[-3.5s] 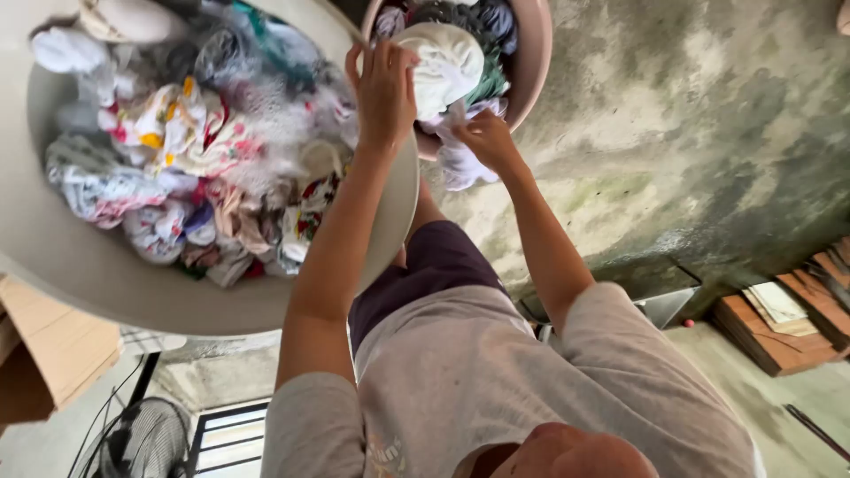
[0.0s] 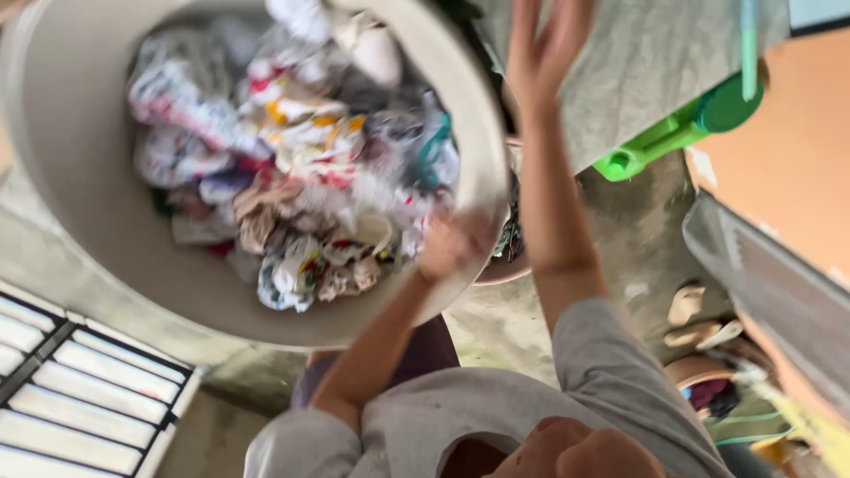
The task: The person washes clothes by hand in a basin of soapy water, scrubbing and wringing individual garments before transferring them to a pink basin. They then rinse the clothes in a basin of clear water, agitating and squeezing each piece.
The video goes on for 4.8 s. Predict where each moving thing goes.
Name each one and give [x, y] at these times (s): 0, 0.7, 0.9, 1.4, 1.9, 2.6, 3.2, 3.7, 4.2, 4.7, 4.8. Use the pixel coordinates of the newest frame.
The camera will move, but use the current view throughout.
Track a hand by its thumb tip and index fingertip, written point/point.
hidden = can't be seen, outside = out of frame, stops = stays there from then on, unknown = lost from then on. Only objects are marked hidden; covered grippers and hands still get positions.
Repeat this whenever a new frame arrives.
small white garment: hidden [327, 131] [302, 101] [335, 127] [368, 177] [266, 245] [403, 240] hidden hidden hidden hidden
small white garment: hidden hidden hidden hidden hidden hidden [304, 142] [314, 186] [263, 211] [313, 193] [364, 202]
left hand: [465, 229]/[466, 207] [358, 212]/[353, 189] [390, 229]/[391, 204] [287, 181]/[288, 172] [332, 180]/[341, 147] [284, 193]/[315, 200] [321, 141]/[294, 111] [325, 220]/[310, 188] [318, 229]/[309, 205] [339, 188]/[325, 186] [354, 179]/[347, 172]
right hand: outside [357, 208]/[368, 193] [297, 112]/[306, 98] [325, 151]/[333, 141] [389, 216]/[391, 193] [225, 245]/[230, 226] [361, 246]/[360, 245] [362, 195]/[353, 171] [210, 211]/[246, 207] [244, 204]/[244, 211] [300, 220]/[303, 217]

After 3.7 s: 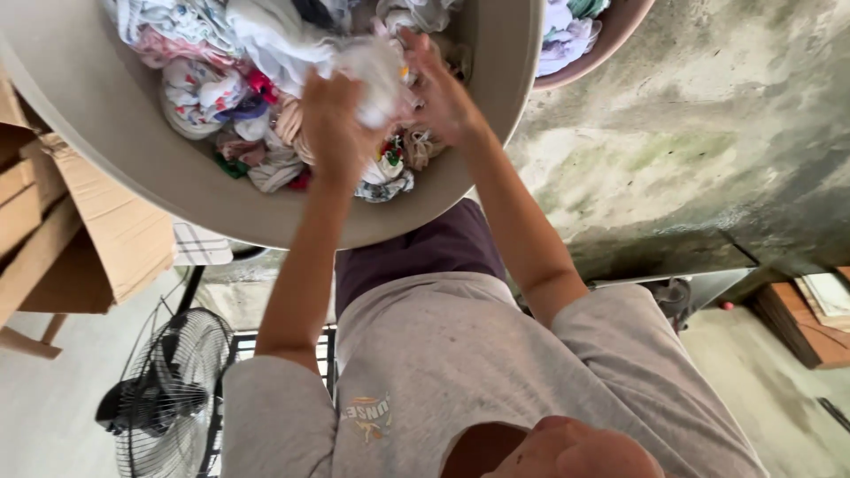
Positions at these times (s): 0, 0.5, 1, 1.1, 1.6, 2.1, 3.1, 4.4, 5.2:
small white garment: [372, 80] [327, 143] [374, 89] [427, 61] hidden hidden hidden hidden hidden
white garment with pink print: hidden hidden hidden hidden [436, 55] [358, 113] [399, 94] [396, 69] [451, 73]
left hand: [403, 112]/[366, 85] [396, 128]/[374, 105] [400, 63]/[388, 72] [412, 41]/[402, 37] [424, 95]/[422, 60] [318, 122]/[336, 84] [384, 105]/[370, 63] [417, 48]/[419, 55] [458, 113]/[445, 90]
right hand: [427, 53]/[407, 31] [275, 174]/[301, 150] [316, 145]/[322, 152] [373, 129]/[374, 123] [477, 40]/[473, 20] [408, 64]/[361, 76] [433, 98]/[417, 80] [340, 118]/[364, 75] [478, 68]/[461, 55]

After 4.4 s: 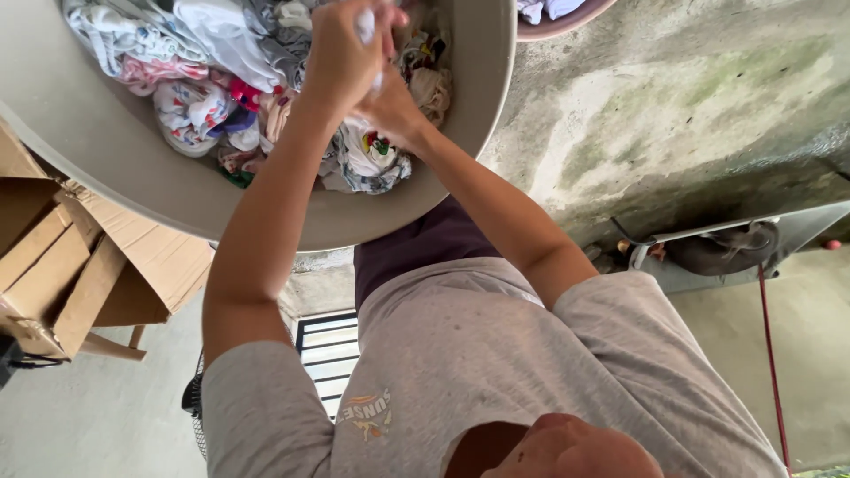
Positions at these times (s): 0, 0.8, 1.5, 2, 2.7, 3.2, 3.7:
white garment with pink print: [368, 40] [424, 29] [373, 41] [603, 9] outside stops
small white cloth: hidden hidden hidden hidden [346, 78] [342, 46] outside
left hand: [388, 9]/[393, 17] [448, 73]/[427, 50] [392, 4]/[395, 0] unknown
right hand: [333, 105]/[351, 53] [465, 15]/[449, 3] [342, 99]/[341, 63] [589, 51]/outside [366, 43]/[333, 52] [320, 96]/[323, 76] [563, 17]/outside

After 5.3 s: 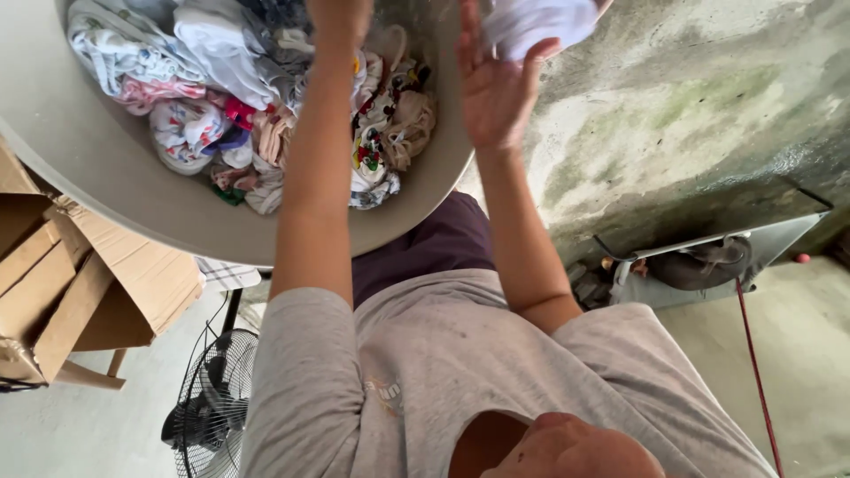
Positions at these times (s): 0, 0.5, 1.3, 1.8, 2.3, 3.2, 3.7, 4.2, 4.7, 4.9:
white garment with teal trim: hidden [346, 43] [327, 101] [359, 74] outside outside hidden hidden hidden hidden
small cream garment: hidden hidden hidden hidden hidden [349, 90] [337, 94] [558, 3] hidden hidden
right hand: [517, 37]/[477, 15] [367, 18]/[352, 23] [316, 88]/[329, 87] [332, 153]/[339, 152] [402, 4]/outside [379, 48]/[352, 49] [317, 77]/[326, 84] outside [451, 4]/[414, 6] [365, 26]/[335, 33]

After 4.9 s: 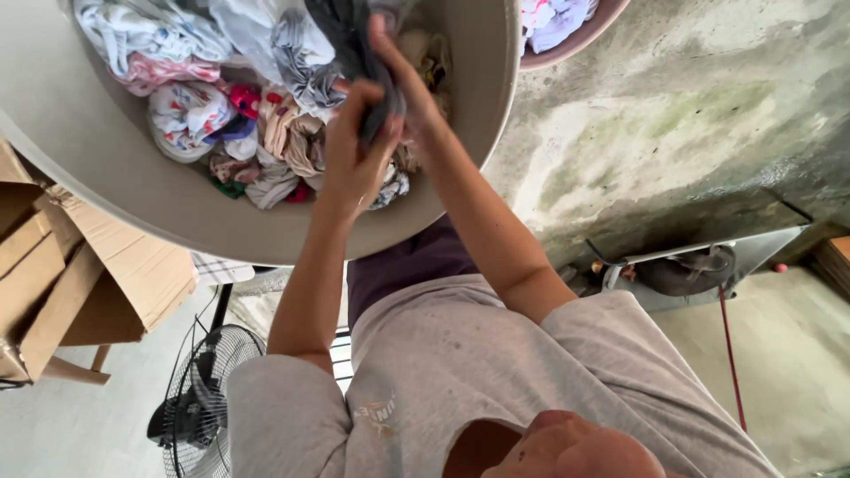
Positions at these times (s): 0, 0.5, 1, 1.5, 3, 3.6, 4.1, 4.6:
dark gray garment: [359, 60] [382, 112] [355, 162] [490, 68] hidden hidden hidden hidden
plain white garment: [247, 33] [247, 33] [247, 33] [244, 29] [345, 96] [424, 49] [553, 15] hidden
off-white garment: hidden hidden hidden hidden hidden hidden [304, 14] [278, 91]
left hand: [381, 113]/[372, 104] [361, 103]/[343, 90] [331, 102]/[331, 78] [285, 21]/[283, 21] [304, 100]/[302, 73] [307, 7]/outside [304, 20]/outside [330, 100]/[304, 60]
right hand: [382, 36]/[347, 38] [418, 65]/[369, 75] [309, 168]/[310, 150] [533, 59]/[524, 62] [332, 67]/[347, 61] [400, 131]/[405, 135] [391, 16]/outside [294, 98]/[277, 90]

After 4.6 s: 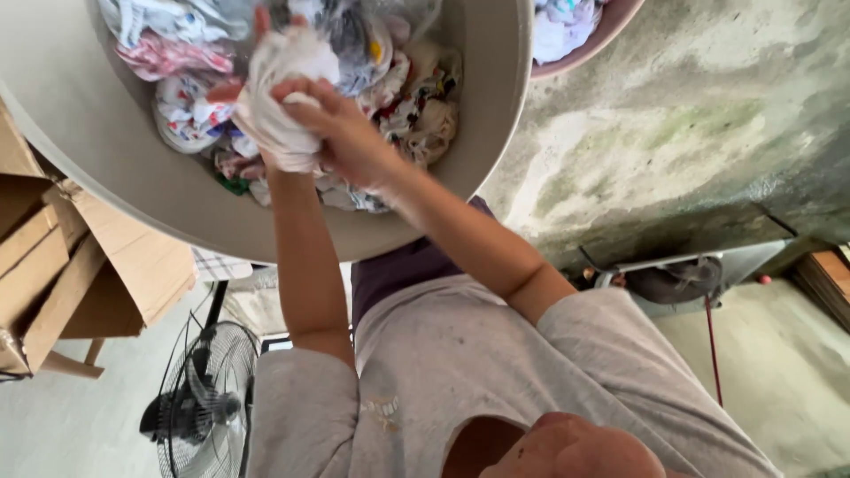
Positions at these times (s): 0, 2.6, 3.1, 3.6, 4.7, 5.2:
blue-gray garment: [351, 46] hidden [313, 20] [383, 64] hidden hidden
left hand: [336, 106]/[312, 66] outside/[282, 15] unknown

